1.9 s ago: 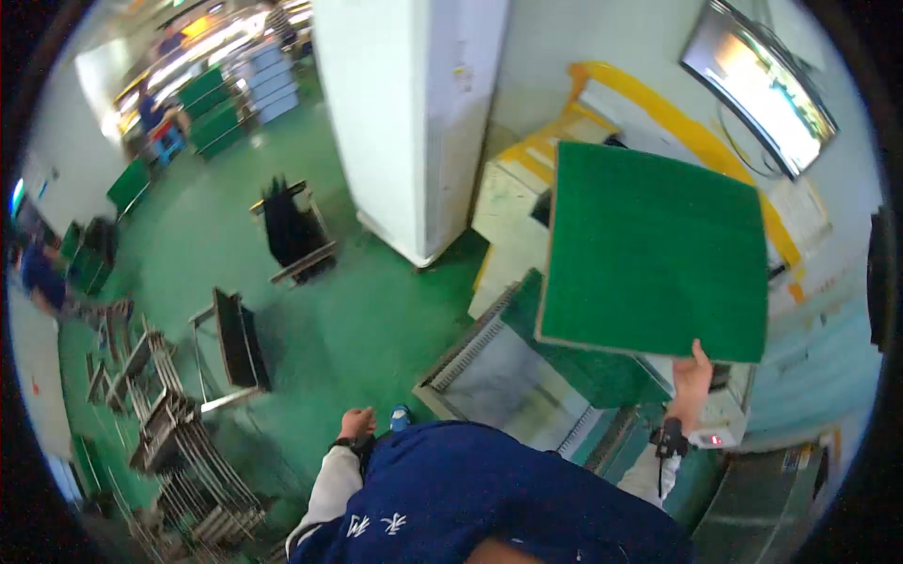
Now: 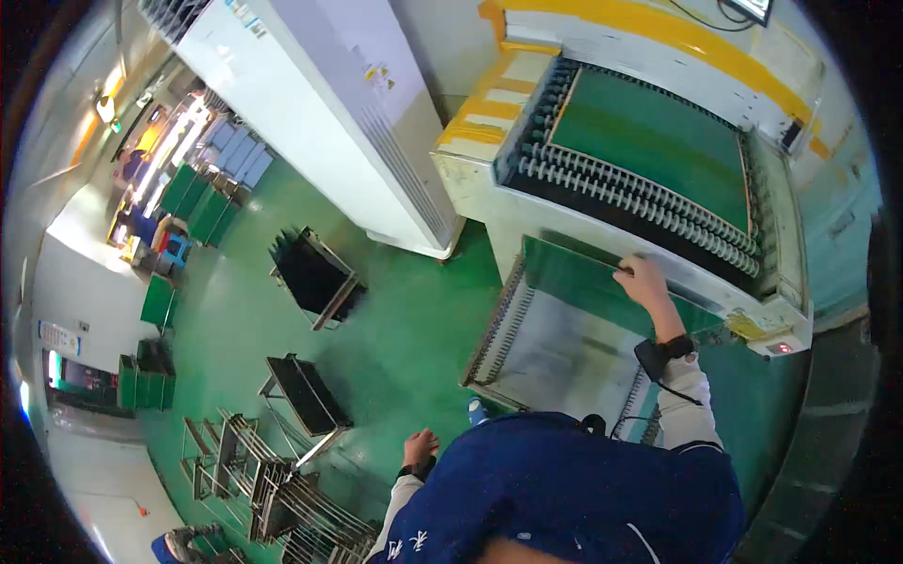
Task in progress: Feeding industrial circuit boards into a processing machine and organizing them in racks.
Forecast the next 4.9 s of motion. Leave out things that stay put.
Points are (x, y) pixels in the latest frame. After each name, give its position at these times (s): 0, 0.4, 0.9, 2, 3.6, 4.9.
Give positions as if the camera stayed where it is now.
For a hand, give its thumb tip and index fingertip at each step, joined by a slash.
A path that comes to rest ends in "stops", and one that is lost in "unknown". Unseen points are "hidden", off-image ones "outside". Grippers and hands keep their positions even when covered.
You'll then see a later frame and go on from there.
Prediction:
green circuit board panel: (604, 292) (600, 291) (605, 297) (658, 206) (660, 227) (661, 214)
left hand: (427, 430)/(430, 435) (430, 434)/(433, 439) (437, 432)/(440, 435) (434, 413)/(435, 418) (431, 416)/(430, 418) (432, 427)/(430, 428)
right hand: (619, 275)/(625, 269) (621, 281)/(629, 273) (623, 287)/(632, 282) (735, 295)/(734, 281) (667, 295)/(663, 300) (666, 277)/(663, 282)

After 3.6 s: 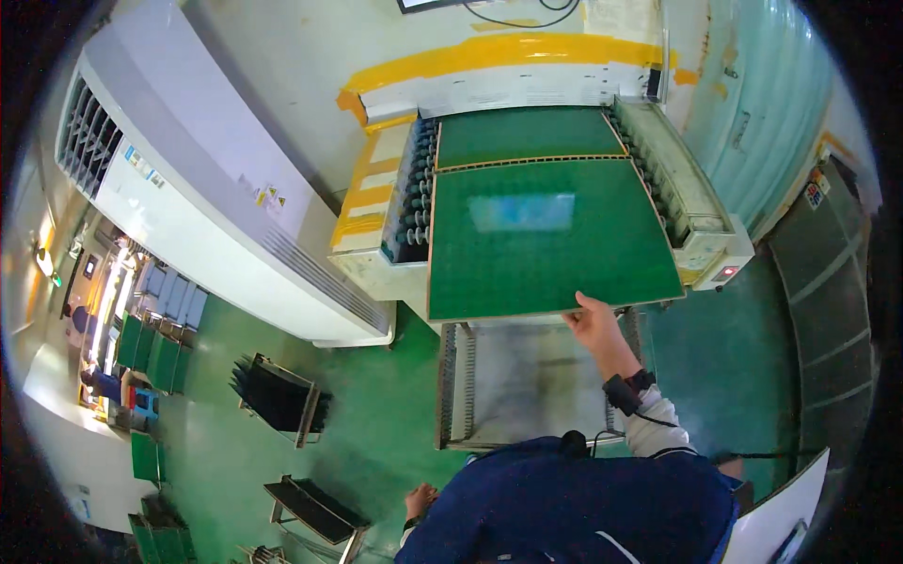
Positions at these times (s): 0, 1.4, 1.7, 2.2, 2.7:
green circuit board panel: (543, 237) (541, 226) (535, 221) (529, 224) (520, 227)
left hand: (428, 486)/(428, 489) (433, 495)/(433, 497) (432, 497)/(431, 498) (384, 465)/(390, 468) (380, 424)/(377, 421)
right hand: (581, 291)/(580, 297) (575, 276)/(575, 281) (573, 271)/(573, 276) (572, 265)/(570, 269) (511, 312)/(500, 324)

